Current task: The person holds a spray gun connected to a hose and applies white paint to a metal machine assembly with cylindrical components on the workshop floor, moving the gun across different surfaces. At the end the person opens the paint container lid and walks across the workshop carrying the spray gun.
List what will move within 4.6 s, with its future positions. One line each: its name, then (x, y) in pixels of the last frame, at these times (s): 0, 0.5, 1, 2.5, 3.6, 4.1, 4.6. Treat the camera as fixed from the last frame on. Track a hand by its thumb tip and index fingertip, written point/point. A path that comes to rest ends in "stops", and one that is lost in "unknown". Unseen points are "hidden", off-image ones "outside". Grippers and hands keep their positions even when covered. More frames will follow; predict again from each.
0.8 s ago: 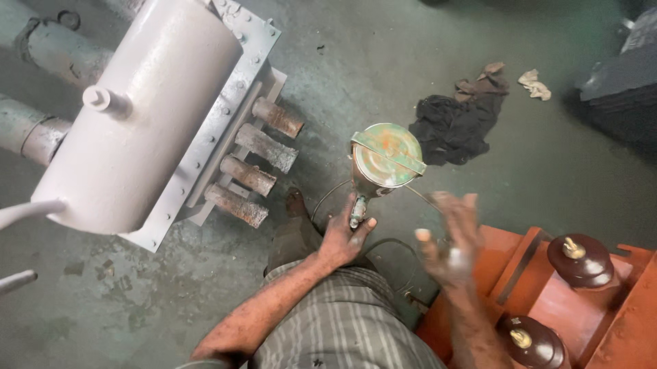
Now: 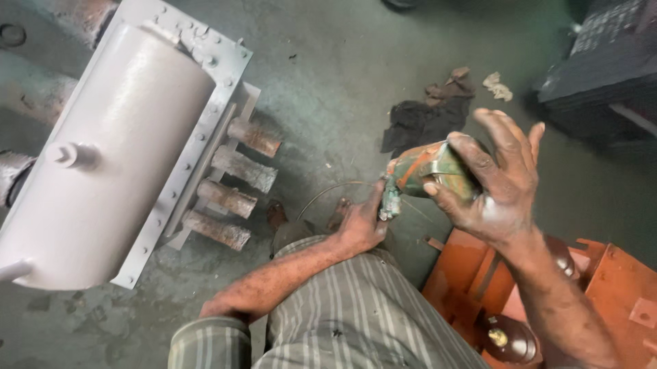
spray gun with orange-green paint cup: (413, 176) (417, 174) (389, 192) (446, 98) outside outside outside
round green paint cup lid: (462, 171) (485, 177) (527, 196) (503, 55) outside outside outside
thin green air hose: (323, 192) (337, 189) (342, 195) (302, 194) hidden (321, 88) (306, 98)
left hand: (383, 220)/(378, 182) (389, 212)/(381, 174) (375, 218)/(364, 186) (427, 146)/(419, 106) outside outside outside
right hand: (426, 190)/(456, 138) (460, 188)/(491, 150) (507, 233)/(527, 165) (477, 62)/(467, 6) outside outside outside

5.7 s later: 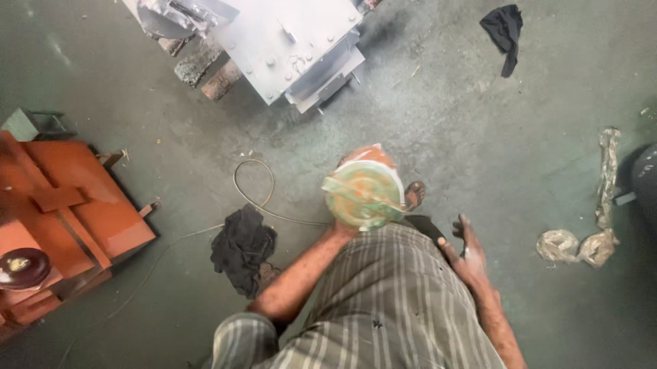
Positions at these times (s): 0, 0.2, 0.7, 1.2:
spray gun with orange-green paint cup: (368, 164) (322, 184) (250, 216) (261, 154)
round green paint cup lid: (363, 197) (297, 204) (206, 241) (221, 162)
thin green air hose: (279, 216) (386, 226) (363, 221) (364, 173)
left hand: (385, 196)/(377, 177) (349, 200)/(344, 198) (290, 210)/(286, 206) (299, 156)/(293, 150)
right hand: (439, 239)/(461, 214) (459, 249)/(462, 235) (458, 217)/(446, 219) (446, 164)/(447, 150)

